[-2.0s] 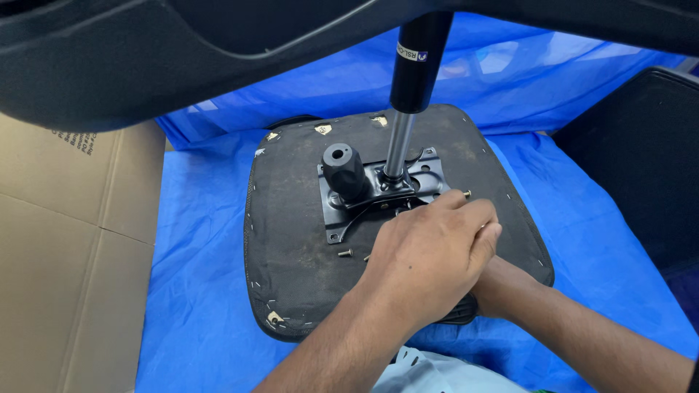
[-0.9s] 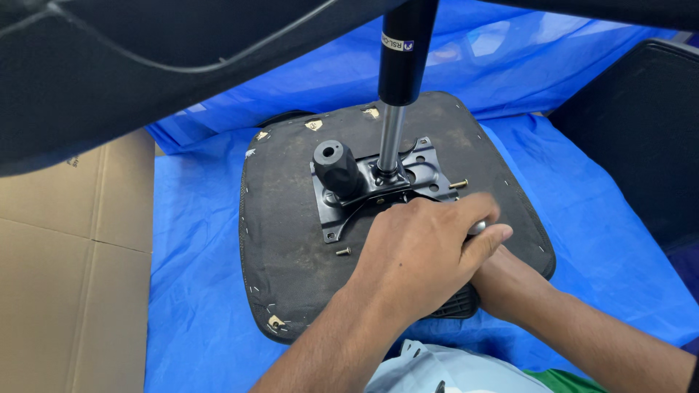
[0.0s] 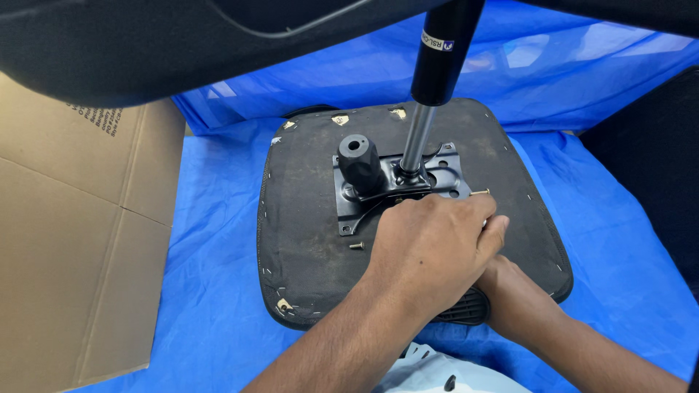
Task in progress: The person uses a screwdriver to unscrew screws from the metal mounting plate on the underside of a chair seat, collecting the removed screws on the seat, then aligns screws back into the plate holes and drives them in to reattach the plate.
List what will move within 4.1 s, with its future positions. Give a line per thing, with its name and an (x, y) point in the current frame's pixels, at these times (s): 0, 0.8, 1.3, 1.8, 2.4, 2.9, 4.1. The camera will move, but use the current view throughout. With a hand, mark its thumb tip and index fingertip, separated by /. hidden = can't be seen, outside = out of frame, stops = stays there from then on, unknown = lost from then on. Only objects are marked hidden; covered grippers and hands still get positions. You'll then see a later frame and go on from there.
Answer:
left hand: (499, 226)/(478, 230) (496, 231)/(488, 216) (519, 232)/(478, 224) (509, 228)/(482, 235) (513, 219)/(479, 223) (489, 222)/(467, 228) (506, 224)/(485, 225)
right hand: (467, 295)/(437, 264) (471, 290)/(454, 274) (478, 290)/(444, 259) (468, 286)/(446, 264) (464, 289)/(439, 260) (469, 287)/(437, 263) (475, 296)/(444, 268)

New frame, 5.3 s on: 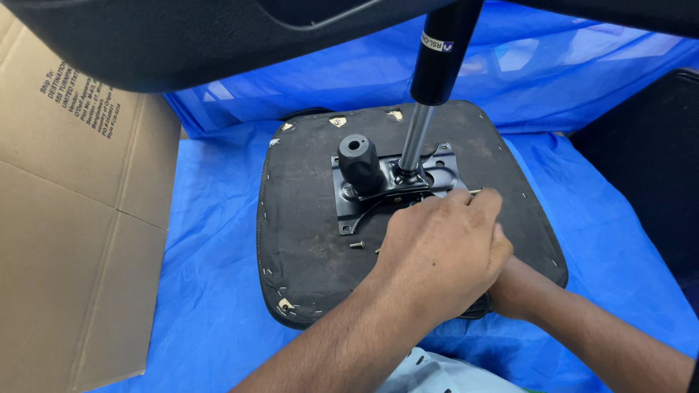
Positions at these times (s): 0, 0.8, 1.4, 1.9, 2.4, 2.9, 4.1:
left hand: (504, 221)/(488, 217) (509, 223)/(494, 218) (532, 222)/(511, 211) (516, 225)/(489, 223) (514, 230)/(486, 227) (537, 236)/(501, 238) (534, 229)/(505, 225)
right hand: (471, 287)/(446, 270) (458, 285)/(443, 269) (473, 279)/(459, 272) (485, 289)/(452, 271) (472, 277)/(445, 258) (458, 280)/(441, 265) (463, 279)/(446, 267)

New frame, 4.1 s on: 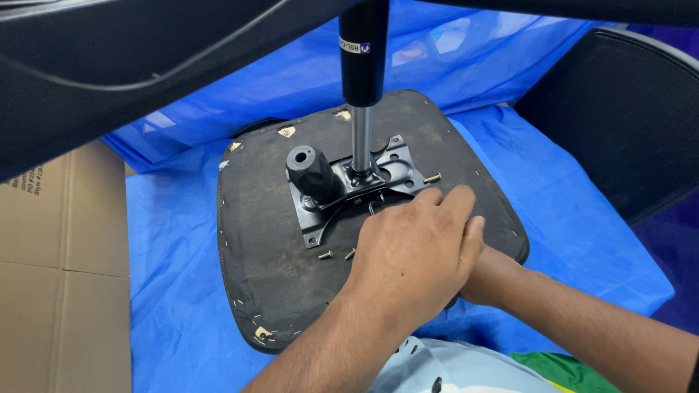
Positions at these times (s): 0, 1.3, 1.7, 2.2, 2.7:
left hand: (480, 222)/(455, 220) (471, 214)/(445, 215) (466, 214)/(447, 215) (462, 215)/(437, 225) (460, 216)/(439, 208)
right hand: (436, 273)/(419, 264) (457, 272)/(423, 256) (457, 275)/(425, 260) (442, 273)/(408, 250) (447, 269)/(421, 254)

